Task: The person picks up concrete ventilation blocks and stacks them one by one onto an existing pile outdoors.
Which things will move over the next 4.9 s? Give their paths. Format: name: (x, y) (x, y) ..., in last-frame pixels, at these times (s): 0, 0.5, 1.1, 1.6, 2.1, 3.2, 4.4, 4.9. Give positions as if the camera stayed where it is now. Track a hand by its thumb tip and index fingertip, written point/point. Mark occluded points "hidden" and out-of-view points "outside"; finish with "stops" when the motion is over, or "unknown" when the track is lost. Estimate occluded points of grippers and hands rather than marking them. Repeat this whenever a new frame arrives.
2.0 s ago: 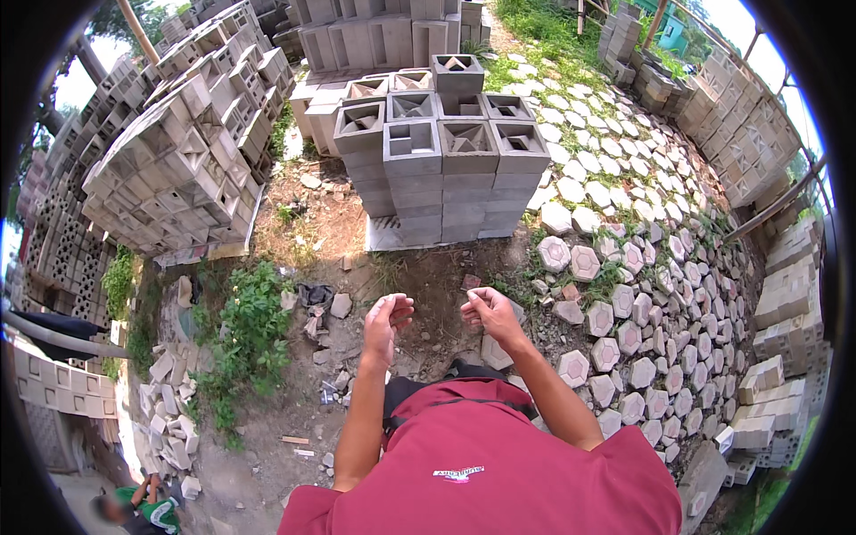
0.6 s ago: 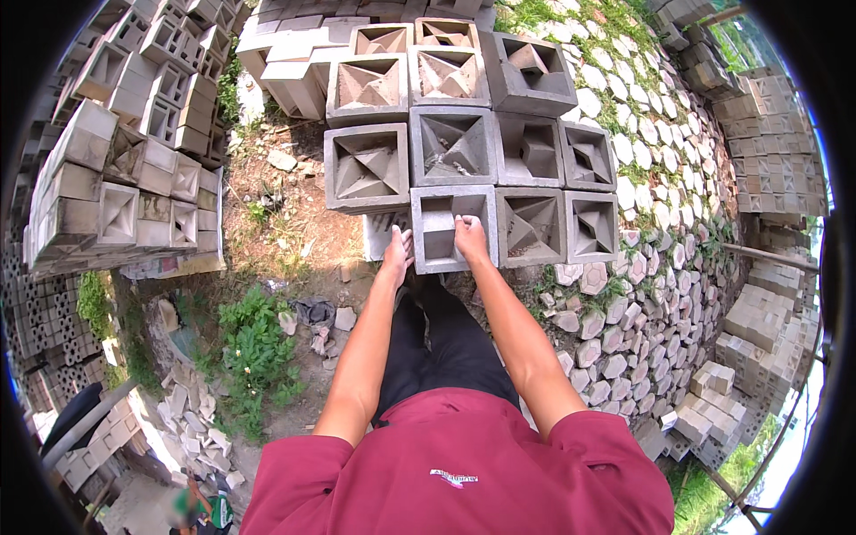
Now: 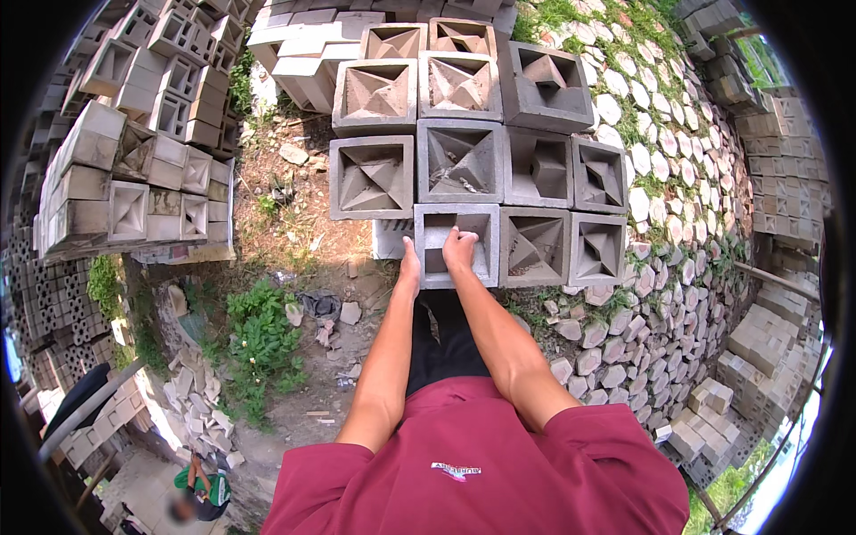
light gray concrete ventilation block with stepped pattern: (456, 245) (457, 246) (455, 260) (441, 315) (490, 447) outside outside outside
right hand: (452, 228)/(463, 236) (446, 233)/(459, 238) (447, 249)/(457, 254) (479, 307)/(473, 312) (519, 452)/(517, 438) outside outside outside

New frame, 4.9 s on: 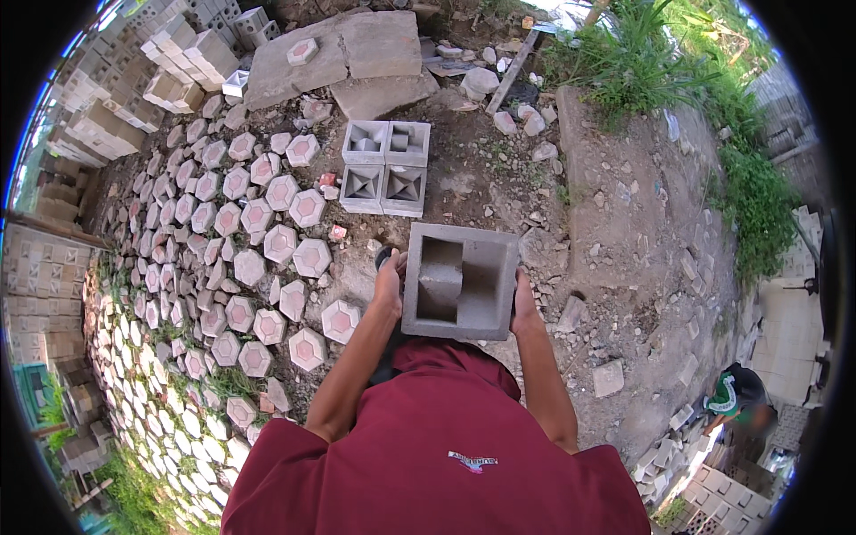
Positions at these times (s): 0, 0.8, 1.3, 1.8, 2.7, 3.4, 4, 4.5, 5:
light gray concrete ventilation block with stepped pattern: (460, 281) (402, 204) (403, 202) (404, 203) (406, 203) (400, 199) (405, 181) (405, 181) hidden
left hand: (395, 252)/(416, 251) (369, 187)/(376, 192) (377, 185)/(384, 190) (377, 181)/(365, 195) (373, 187)/(364, 194) (372, 186)/(372, 193) (385, 134)/(388, 144) (413, 114)/(418, 127) (546, 227)/(541, 242)
right hand: (516, 265)/(490, 264) (434, 192)/(420, 195) (433, 195)/(424, 200) (431, 199)/(424, 203) (433, 192)/(426, 199) (437, 184)/(429, 194) (435, 148)/(435, 152) (478, 205)/(473, 198) (509, 343)/(509, 334)

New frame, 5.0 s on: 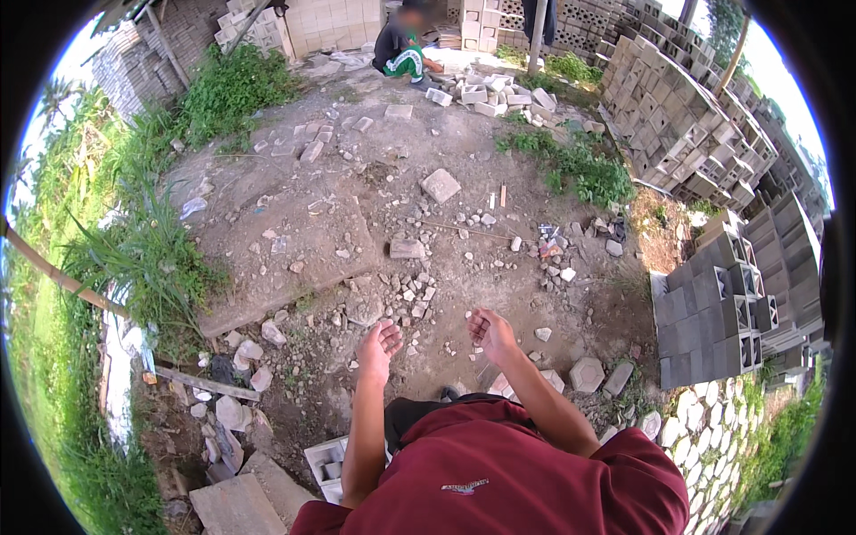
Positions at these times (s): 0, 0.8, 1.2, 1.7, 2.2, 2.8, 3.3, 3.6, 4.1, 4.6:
left hand: (378, 327)/(392, 326) (514, 225)/(519, 236) (567, 207)/(569, 218) (634, 215)/(634, 225) (679, 226)/(678, 235) (720, 238)/(719, 246) (716, 259)/(712, 266) (711, 271)/(701, 272) (706, 279)/(697, 280) (706, 279)/(697, 279)
right hand: (486, 312)/(478, 316) (572, 280)/(565, 278) (600, 270)/(593, 268) (663, 261)/(658, 258) (691, 264)/(687, 263) (724, 266)/(720, 266) (727, 283)/(723, 286) (719, 283)/(717, 290) (711, 286)/(714, 295) (708, 287)/(713, 296)

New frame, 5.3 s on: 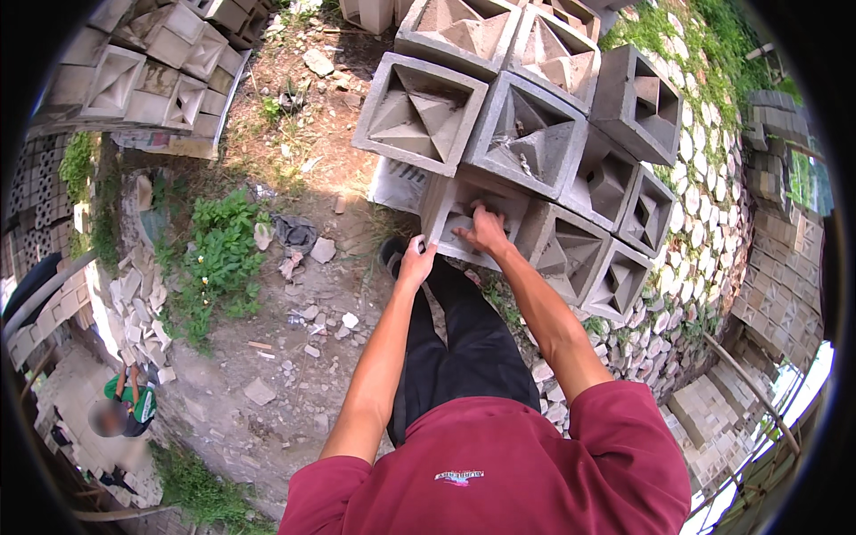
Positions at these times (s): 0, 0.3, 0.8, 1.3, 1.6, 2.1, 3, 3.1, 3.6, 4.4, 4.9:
brownish gray concrete ventilation block with pyramid pattern: (420, 114) (420, 114) (420, 114) (429, 117) (420, 114) (398, 134) (379, 410) (374, 415) (344, 482) (406, 519) (433, 525)
left hand: (434, 241)/(422, 237) (433, 231)/(422, 231) (376, 186)/(374, 189) (383, 103)/(368, 103) (387, 111)/(387, 105) (372, 82)/(372, 90) (429, 344)/(420, 357) (423, 361)/(414, 371) (409, 464)/(392, 455) (447, 499)/(435, 492) (464, 506)/(457, 502)
right hand: (456, 233)/(476, 206) (457, 233)/(475, 209) (452, 222)/(465, 214) (435, 174)/(442, 189) (419, 154)/(433, 172) (389, 184)/(404, 194) (395, 442)/(406, 413) (386, 447)/(393, 420) (320, 481)/(337, 464) (376, 516)/(391, 505) (411, 526)/(422, 517)

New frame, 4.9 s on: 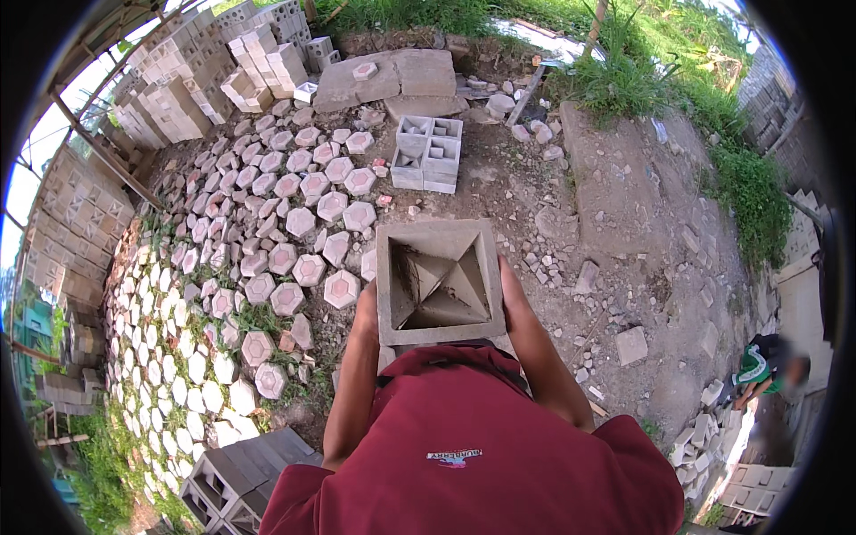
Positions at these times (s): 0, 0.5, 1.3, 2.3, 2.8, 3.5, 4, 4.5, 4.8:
brownish gray concrete ventilation block with pyramid pattern: (440, 281) (451, 200) (374, 146) (397, 110) (393, 129) (398, 170) stops
left hand: (382, 274)/(399, 271) (402, 197)/(417, 199) (335, 149)/(347, 152) (373, 109)/(382, 112) (378, 122)/(385, 127) (382, 164)/(386, 170) stops
right hand: (499, 249)/(472, 256) (496, 174)/(474, 183) (412, 127)/(398, 140) (431, 99)/(423, 105) (422, 126)/(415, 131) (422, 165)/(419, 172) (425, 166)/(421, 174) (412, 160)/(418, 169) (402, 171)/(409, 179)

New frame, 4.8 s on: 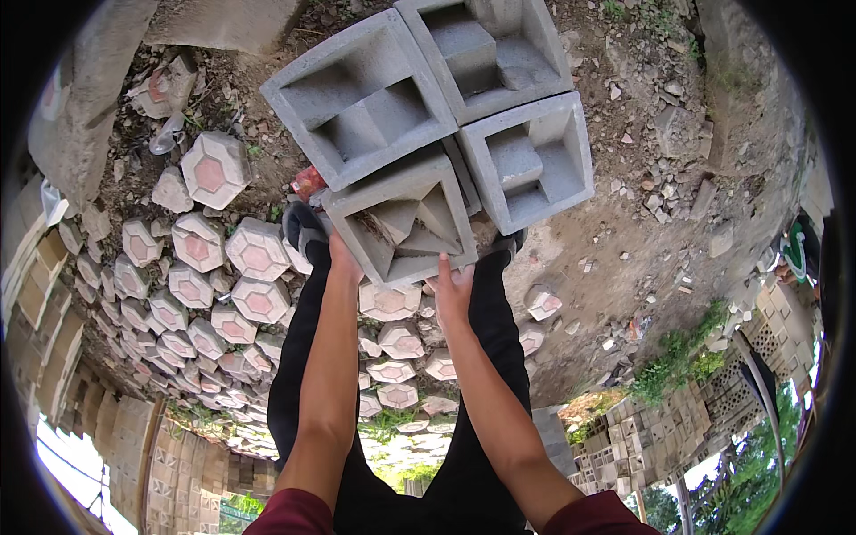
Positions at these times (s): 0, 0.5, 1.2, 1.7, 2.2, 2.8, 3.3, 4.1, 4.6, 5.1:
brownish gray concrete ventilation block with pyramid pattern: (403, 221) (411, 215) (413, 208) (416, 206) (419, 200) (536, 449) hidden hidden hidden hidden
left hand: (342, 213)/(359, 202) (344, 216)/(363, 204) (344, 207)/(360, 195) (347, 204)/(365, 192) (345, 216)/(365, 208) (449, 463)/(540, 375) (765, 429)/(750, 417) (740, 409)/(730, 408) (719, 419)/(712, 418) (669, 449)/(663, 448)
right hand: (441, 257)/(463, 249) (451, 254)/(460, 243) (454, 244)/(463, 232) (457, 241)/(465, 230) (452, 235)/(465, 225) (645, 410)/(645, 360) (696, 462)/(701, 444) (688, 446)/(687, 436) (679, 462)/(678, 454) (638, 480)/(638, 474)

